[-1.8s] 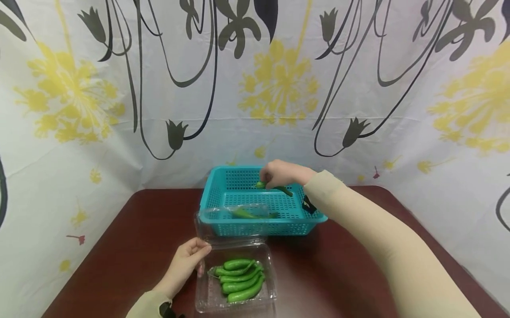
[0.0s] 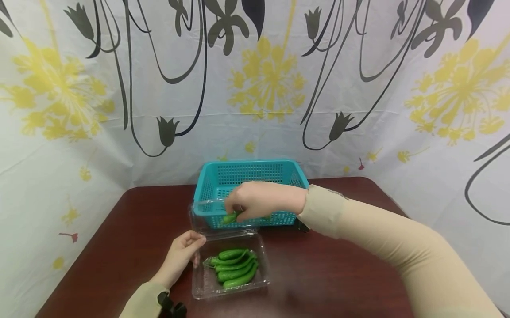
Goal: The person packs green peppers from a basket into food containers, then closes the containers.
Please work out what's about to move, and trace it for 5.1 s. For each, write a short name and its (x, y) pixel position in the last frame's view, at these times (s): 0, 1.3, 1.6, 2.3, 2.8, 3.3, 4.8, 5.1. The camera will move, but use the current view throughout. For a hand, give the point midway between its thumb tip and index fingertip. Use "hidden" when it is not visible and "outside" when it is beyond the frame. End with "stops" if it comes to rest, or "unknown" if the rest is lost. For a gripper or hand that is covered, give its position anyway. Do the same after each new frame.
long green pepper: (242, 216) (236, 235) (234, 238) (233, 252) (233, 259) (234, 263) stops
right hand: (240, 220) (233, 239) (231, 243) (230, 253) (231, 259) (233, 263) (237, 206) (251, 168)

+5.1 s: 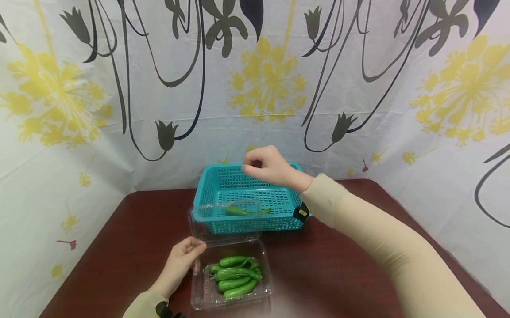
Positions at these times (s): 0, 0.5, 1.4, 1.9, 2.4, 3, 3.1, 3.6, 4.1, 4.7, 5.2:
thick green pepper: hidden hidden hidden hidden hidden hidden hidden (262, 206) (268, 201) (275, 203) (276, 203)
right hand: (249, 172) (255, 192) (257, 202) (261, 204) (260, 214) (262, 214) (262, 214) (266, 207) (270, 202) stops

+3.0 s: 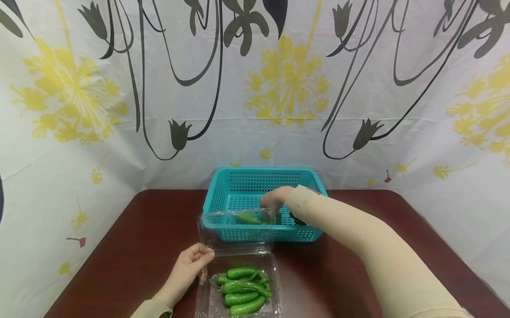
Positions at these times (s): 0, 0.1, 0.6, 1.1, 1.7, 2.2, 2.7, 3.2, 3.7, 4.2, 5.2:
thick green pepper: hidden hidden (275, 214) (282, 208) (289, 211) (290, 211) (288, 212) (286, 214) (286, 213) (289, 207) (295, 196)
right hand: (274, 223) (275, 223) (280, 215) (283, 210) (288, 211) (286, 208) (279, 212) (281, 215) (282, 215) (285, 209) (294, 196)

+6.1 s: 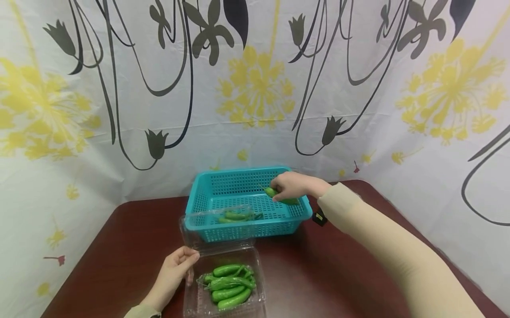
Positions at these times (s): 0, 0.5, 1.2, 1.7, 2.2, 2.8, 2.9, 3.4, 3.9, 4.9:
thick green pepper: (281, 196) (286, 208) (269, 238) (245, 265) (232, 277) (229, 286) (229, 286) (231, 289) stops
right hand: (280, 198) (283, 210) (269, 243) (245, 270) (230, 281) (232, 289) (232, 290) (233, 291) (236, 291) (241, 290)

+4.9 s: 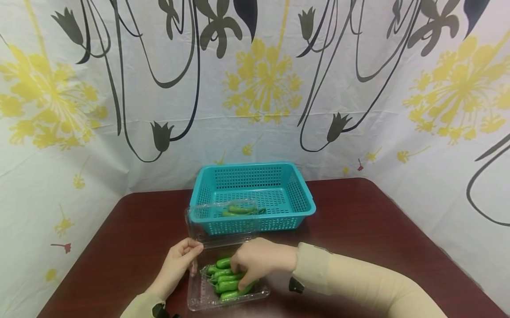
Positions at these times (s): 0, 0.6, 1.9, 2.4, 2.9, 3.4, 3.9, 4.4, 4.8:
right hand: (245, 283) (251, 267) (250, 190) (246, 197) (242, 197) (242, 199) (240, 208) (242, 209) (248, 199)

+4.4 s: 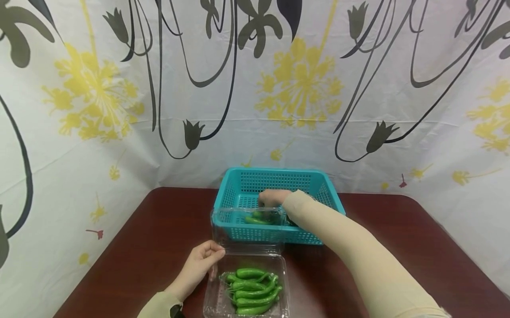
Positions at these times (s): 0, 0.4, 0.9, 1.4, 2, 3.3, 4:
short green pepper: (265, 216) (269, 212) (281, 203) (292, 202) (304, 210) (307, 231) (296, 243)
right hand: (268, 216) (275, 206) (282, 206) (294, 205) (308, 212) (313, 236) (304, 248)

